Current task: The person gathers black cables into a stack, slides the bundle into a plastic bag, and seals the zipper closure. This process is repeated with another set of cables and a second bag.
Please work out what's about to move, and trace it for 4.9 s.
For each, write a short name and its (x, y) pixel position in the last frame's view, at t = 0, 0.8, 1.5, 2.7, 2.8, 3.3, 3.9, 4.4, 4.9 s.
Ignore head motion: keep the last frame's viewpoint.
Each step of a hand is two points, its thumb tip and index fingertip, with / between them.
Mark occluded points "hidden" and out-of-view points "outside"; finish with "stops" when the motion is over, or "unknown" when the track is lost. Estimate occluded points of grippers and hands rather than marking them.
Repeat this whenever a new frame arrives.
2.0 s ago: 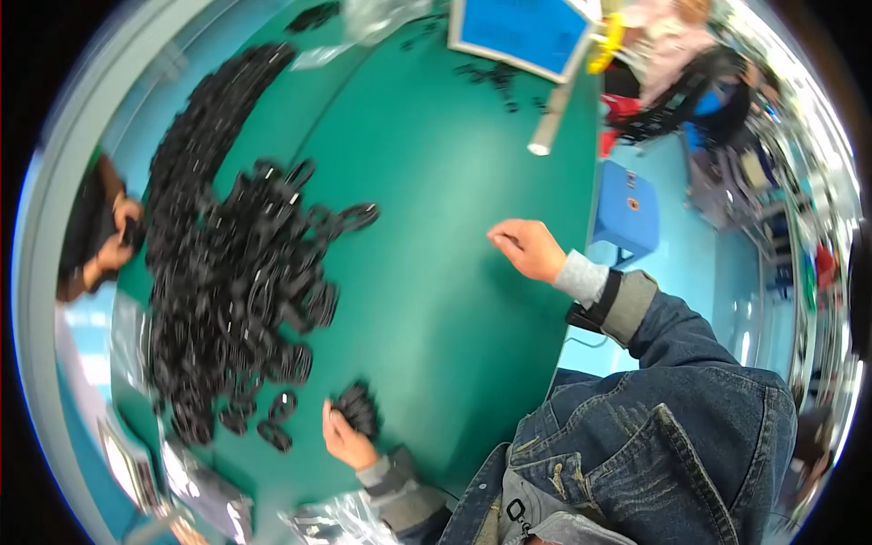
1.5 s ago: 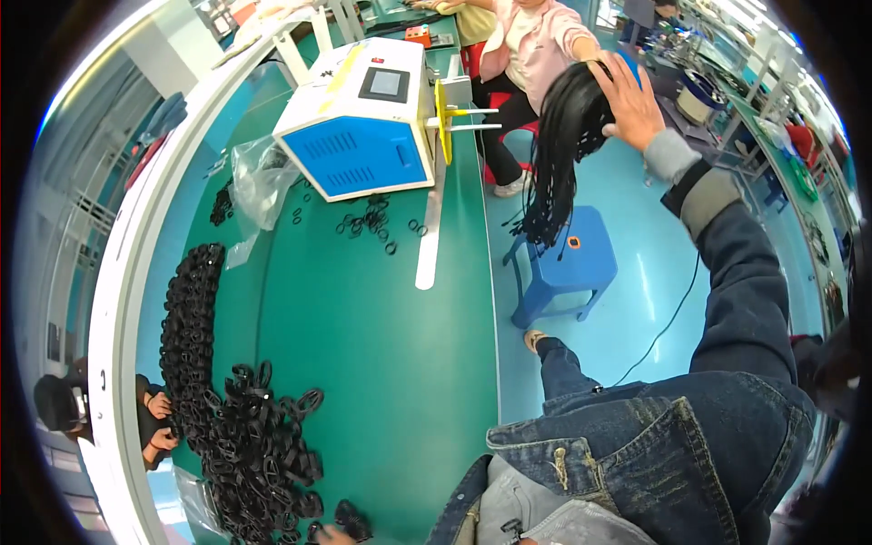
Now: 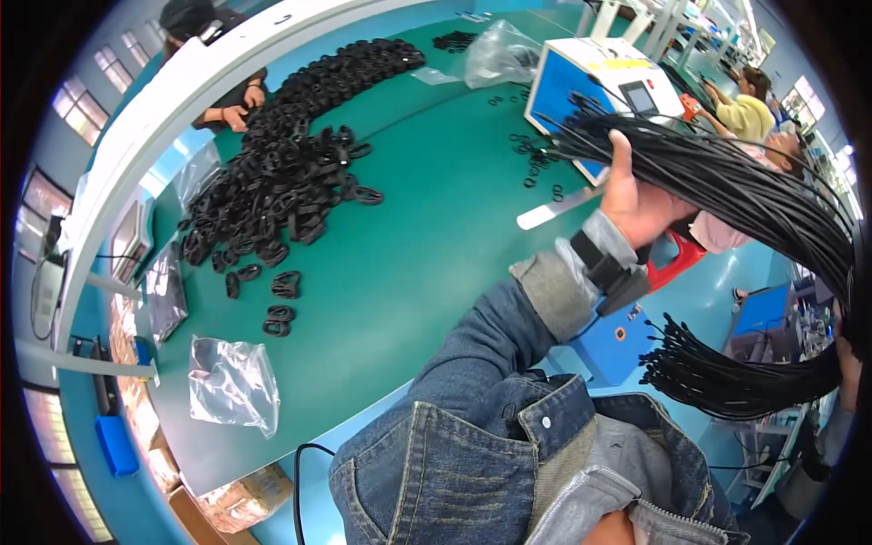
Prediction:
bundle of long black cables: (811, 238) (511, 122) (471, 144) (492, 216) (479, 219) (431, 270) stops
left hand: (607, 136)/(686, 141) (418, 89)/(453, 94) (475, 270)/(493, 235) (379, 345)/(378, 304) (375, 354)/(367, 315) (322, 348)/(312, 335) (278, 352)/(271, 337) (272, 343)/(273, 338) (270, 335)/(270, 325)

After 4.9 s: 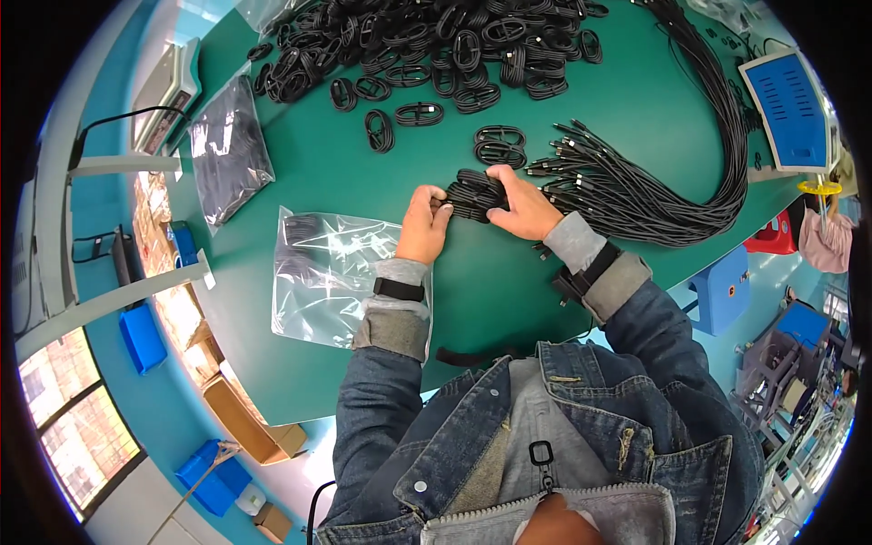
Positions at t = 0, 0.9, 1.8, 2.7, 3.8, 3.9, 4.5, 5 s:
clear plastic zipper bag: (338, 281) (338, 281) (338, 281) (338, 281) (358, 279) (350, 287) (319, 325) (331, 311)
stack of coiled black cables: (473, 195) (480, 198) (479, 178) (476, 193) (420, 362) (410, 371) (283, 345) (257, 349)
left hand: (448, 209)/(449, 194) (462, 180)/(461, 162) (459, 179)/(451, 153) (461, 180)/(462, 160) (411, 340)/(406, 340) (412, 345)/(408, 346) (412, 351)/(404, 352) (446, 359)/(436, 362)
right hand: (492, 219)/(491, 182) (510, 172)/(514, 146) (489, 158)/(481, 139) (474, 227)/(470, 166) (456, 329)/(428, 294) (446, 321)/(419, 288) (330, 320)/(305, 281) (302, 320)/(292, 271)

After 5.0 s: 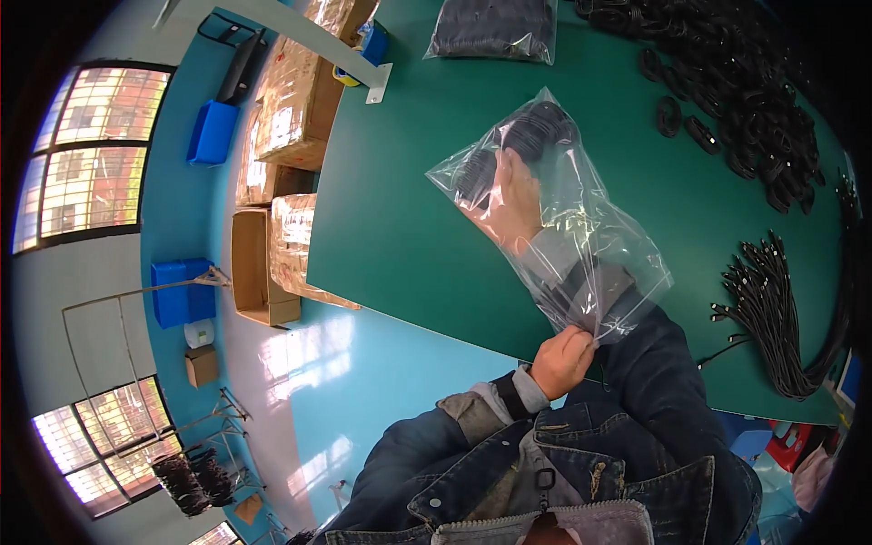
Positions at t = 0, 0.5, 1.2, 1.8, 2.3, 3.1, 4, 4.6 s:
clear plastic zipper bag: (549, 215) (557, 225) (548, 221) (507, 210) (502, 212) (479, 196) stops
stack of coiled black cables: (481, 174) (484, 187) (444, 165) stops
stack of coiled black cables: hidden hidden hidden hidden hidden (672, 115) (661, 154) (659, 163)
left hand: (594, 346)/(590, 342) (561, 345)/(544, 345) (559, 348)/(548, 354) (528, 337)/(519, 344) (518, 338)/(508, 344) (496, 361)/(480, 366) (641, 121)/(640, 116) (646, 130)/(648, 139)
right hand: (468, 203)/(503, 150) (499, 226)/(510, 171) (517, 202)/(520, 186) (479, 184)/(477, 165) (472, 178)/(472, 139) (618, 269)/(612, 261) (669, 134)/(673, 127) (736, 134)/(746, 128)

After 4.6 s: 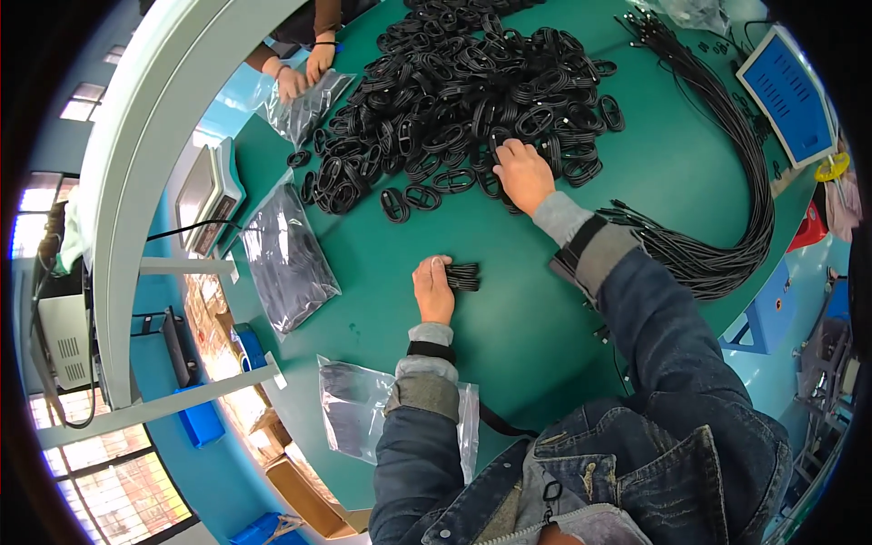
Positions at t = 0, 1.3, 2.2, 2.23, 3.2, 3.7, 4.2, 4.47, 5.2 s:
clear plastic zipper bag: (381, 413) (381, 413) (381, 413) (381, 413) (381, 413) (402, 411) (391, 421) (393, 415) (399, 404)
stack of coiled black cables: (463, 277) (464, 263) (464, 267) (464, 267) (458, 263) (464, 276) (423, 437) (376, 396) (381, 391)
left hand: (433, 261)/(444, 260) (441, 256)/(440, 238) (444, 264)/(433, 238) (444, 264)/(434, 239) (445, 263)/(433, 247) (469, 449)/(437, 441) (452, 453)/(442, 451) (471, 448)/(460, 447) (474, 456)/(475, 464)
right hand: (495, 171)/(498, 154) (509, 188)/(510, 172) (463, 245)/(459, 239) (463, 245)/(458, 238) (464, 287)/(451, 237) (476, 309)/(464, 260) (446, 437)/(419, 413) (393, 400)/(376, 370) (406, 408)/(399, 368)

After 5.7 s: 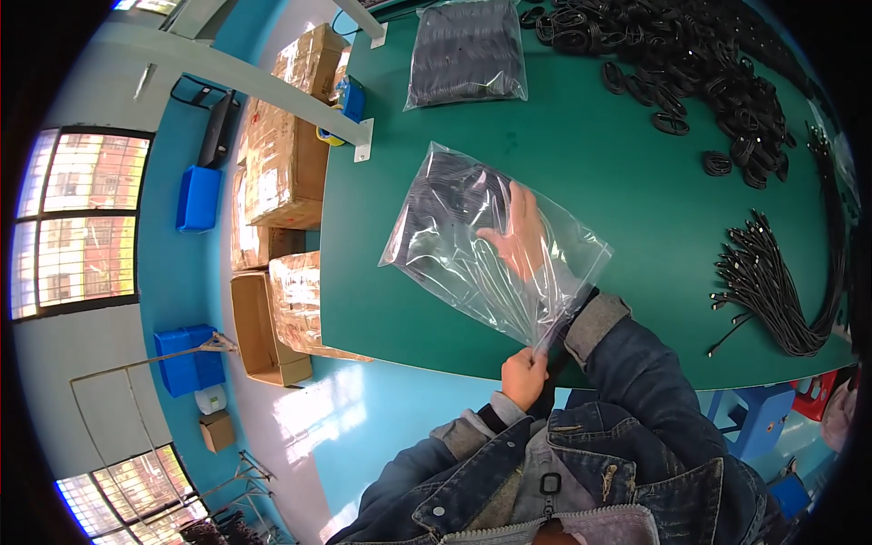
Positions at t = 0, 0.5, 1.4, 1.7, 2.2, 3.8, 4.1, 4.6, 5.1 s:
clear plastic zipper bag: (495, 243) (493, 250) (488, 257) (486, 258) (484, 261) hidden (482, 268) (473, 270) (460, 241)
stack of coiled black cables: (480, 202) (474, 207) (465, 209) (462, 212) (461, 213) (451, 217) (451, 217) (457, 223) (457, 223)
left hand: (545, 349)/(540, 363) (552, 343)/(558, 357) (552, 350)/(553, 366) stops
right hand: (483, 231)/(516, 182) (489, 235)/(510, 187) (481, 260)/(480, 242) (468, 248)/(475, 228) (477, 238)/(488, 223) (455, 254)/(463, 228) (462, 257)/(469, 234) (568, 307)/(567, 288) (673, 146)/(675, 140)

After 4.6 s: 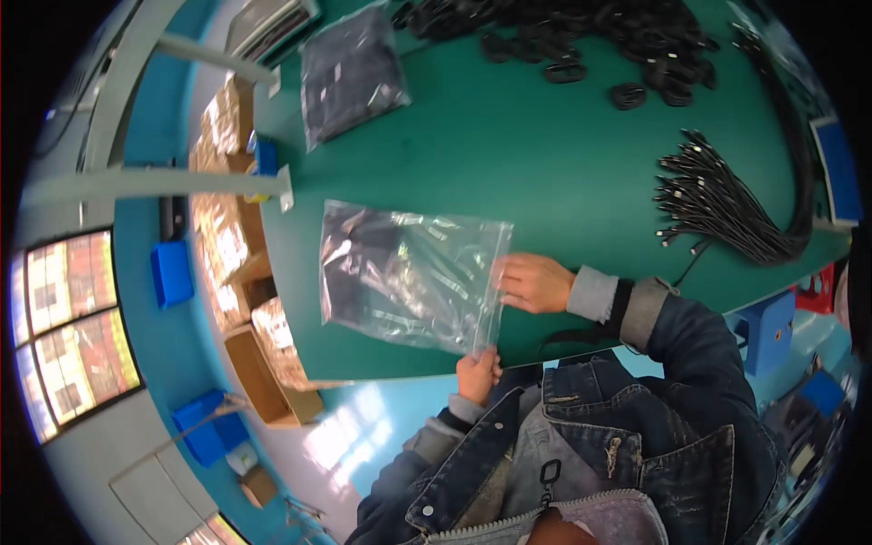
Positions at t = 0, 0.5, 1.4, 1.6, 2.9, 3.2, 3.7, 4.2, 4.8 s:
clear plastic zipper bag: (414, 278) (408, 227) stops
stack of coiled black cables: hidden (560, 76) (554, 108) (554, 111) (551, 133) (555, 125) (558, 124) (563, 122) (566, 116)
left hand: (495, 348)/(498, 363) (528, 148)/(526, 152) (544, 94)/(541, 96) (551, 79)/(542, 82) (532, 104)/(533, 96) (536, 101)/(538, 92) (538, 102)/(539, 90) (549, 105)/(542, 92) (552, 103)/(549, 92)
right hand: (504, 290)/(497, 273) (574, 93)/(574, 85) (612, 109)/(620, 100) (624, 109)/(628, 99) (594, 85)/(604, 82) (557, 92)/(560, 92) (570, 76)/(570, 67) (574, 105)/(573, 101) (581, 103)/(568, 82)

